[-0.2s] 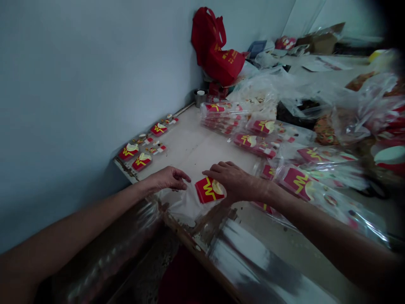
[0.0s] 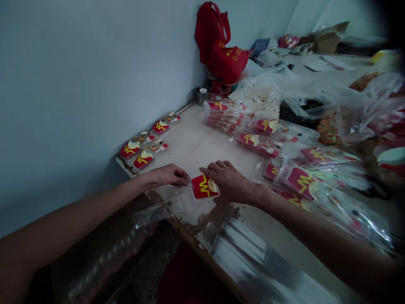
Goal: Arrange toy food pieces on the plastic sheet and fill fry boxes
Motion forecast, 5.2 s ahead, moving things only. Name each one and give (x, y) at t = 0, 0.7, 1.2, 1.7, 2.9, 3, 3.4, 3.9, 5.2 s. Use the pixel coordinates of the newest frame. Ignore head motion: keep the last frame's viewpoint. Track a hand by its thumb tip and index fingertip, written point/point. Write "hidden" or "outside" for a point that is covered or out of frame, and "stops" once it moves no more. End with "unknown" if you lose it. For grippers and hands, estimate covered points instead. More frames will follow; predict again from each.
toy food tray with red fry box: (215, 185) (217, 176) (215, 177) (218, 166) (218, 186) (217, 187) (215, 183) (213, 178) (207, 175)
clear plastic sleeve: (165, 205) (177, 188) (164, 194) (174, 200) (177, 200) (181, 196) (206, 178) (212, 178) (207, 175)
left hand: (190, 186)/(192, 184) (197, 167)/(198, 161) (181, 188)/(176, 173) (191, 183)/(189, 183) (197, 185)/(194, 184) (198, 184)/(197, 183) (207, 169)/(212, 160) (200, 173)/(201, 174) (213, 185)/(215, 186)
right hand: (216, 200)/(201, 171) (215, 190)/(209, 164) (212, 191)/(207, 168) (213, 178)/(213, 150) (219, 200)/(208, 173) (216, 201)/(207, 173) (206, 191)/(214, 169) (219, 203)/(229, 186) (226, 187)/(225, 190)

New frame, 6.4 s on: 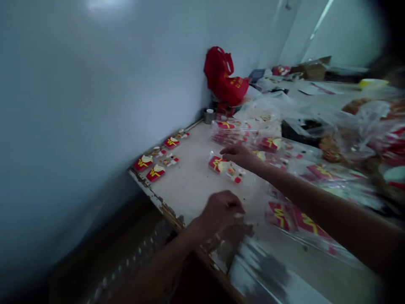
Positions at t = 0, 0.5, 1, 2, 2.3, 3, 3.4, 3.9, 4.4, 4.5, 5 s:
toy food tray with red fry box: (175, 139) (175, 141) (192, 144) (257, 155) (275, 166) (271, 197) (250, 211) (226, 213) (224, 209) stops
clear plastic sleeve: (231, 236) (189, 185) (188, 197) (205, 210) (212, 224) (210, 211) (195, 216) (197, 210) (220, 208) stops
left hand: (243, 211)/(240, 212) (168, 165)/(166, 168) (181, 164)/(181, 168) (220, 178)/(212, 177) (240, 190)/(230, 186) (241, 192)/(233, 179) (221, 204)/(219, 194) (216, 201)/(223, 190) (214, 210)/(216, 200) (213, 206)/(216, 201) (220, 205)/(218, 204)
right hand: (225, 157)/(221, 155) (181, 144)/(166, 137) unknown

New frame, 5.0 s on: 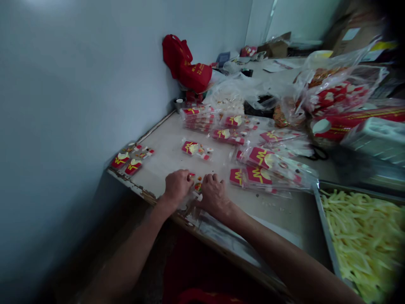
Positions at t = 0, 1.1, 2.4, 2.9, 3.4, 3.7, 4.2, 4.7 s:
toy food tray with red fry box: (196, 183) (176, 170) (207, 144) stops
toy food tray with red fry box: (139, 161) (139, 161) (139, 161) (138, 163) (160, 165) (157, 157) (168, 164) (173, 164)
clear plastic sleeve: (194, 185) (176, 170) (207, 144) stops
clear plastic sleeve: hidden hidden (176, 187) (85, 216) (102, 214) (112, 212) (122, 227) (133, 209)
left hand: (188, 179)/(188, 179) (191, 180)/(195, 180) (187, 168)/(186, 164) (89, 196)/(91, 197) unknown
right hand: (196, 201)/(204, 185) (188, 177)/(192, 183) (198, 138)/(198, 136) (142, 170)/(123, 165) (153, 177)/(147, 161) (151, 172)/(139, 145) (162, 178)/(148, 150) (170, 180)/(156, 152)

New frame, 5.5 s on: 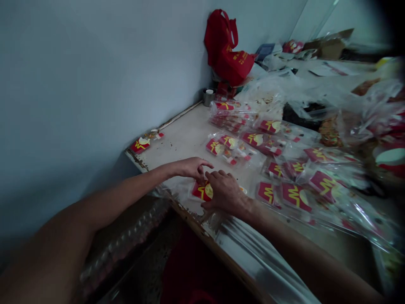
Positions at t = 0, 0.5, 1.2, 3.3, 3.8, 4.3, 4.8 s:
toy food tray with red fry box: (215, 193) (218, 188) (214, 185) (253, 142) stops
toy food tray with red fry box: (146, 141) (146, 141) (146, 141) (146, 141) (147, 140) (160, 134) (357, 201)
clear plastic sleeve: (184, 191) (215, 187) (212, 183) (253, 142) stops
clear plastic sleeve: hidden hidden hidden hidden hidden (219, 195) (231, 200)
left hand: (203, 182)/(213, 171) (205, 188)/(206, 176) (203, 181)/(204, 170) (277, 237)/(272, 235) unknown
right hand: (206, 203)/(205, 178) (229, 208)/(236, 193) (223, 209)/(232, 195) unknown

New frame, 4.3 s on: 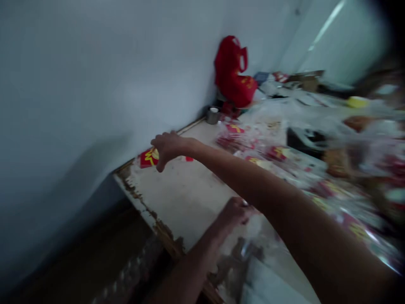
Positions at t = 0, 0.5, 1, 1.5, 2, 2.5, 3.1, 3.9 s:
toy food tray with red fry box: (164, 156) outside outside hidden outside outside (296, 294) (285, 280)
clear plastic sleeve: (244, 249) (263, 261) outside outside outside outside (225, 261) (199, 265)
left hand: (265, 212)/(262, 217) (295, 243)/(288, 230) outside/(360, 281) outside outside/(338, 283) (281, 271)/(265, 251) (247, 243)/(241, 223) (239, 246)/(237, 234)
right hand: (161, 171)/(160, 152) outside/(391, 241) outside outside outside outside/(315, 256) outside/(268, 251) (264, 296)/(258, 241)

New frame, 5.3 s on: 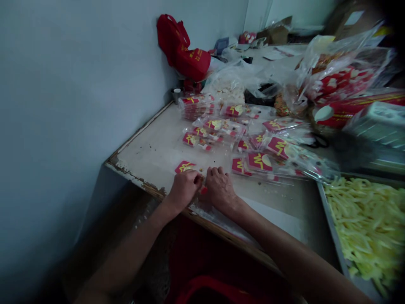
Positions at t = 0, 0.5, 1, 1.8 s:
toy food tray with red fry box: (195, 177) (195, 170) (211, 121) (214, 135)
clear plastic sleeve: (194, 178) (195, 170) (211, 121) (214, 135)
left hand: (195, 177)/(197, 177) (199, 173)/(200, 175) (214, 141)/(210, 133) (212, 137)/(200, 134)
right hand: (201, 193)/(207, 175) (206, 176)/(209, 181) (228, 129)/(234, 133) (211, 129)/(221, 123)

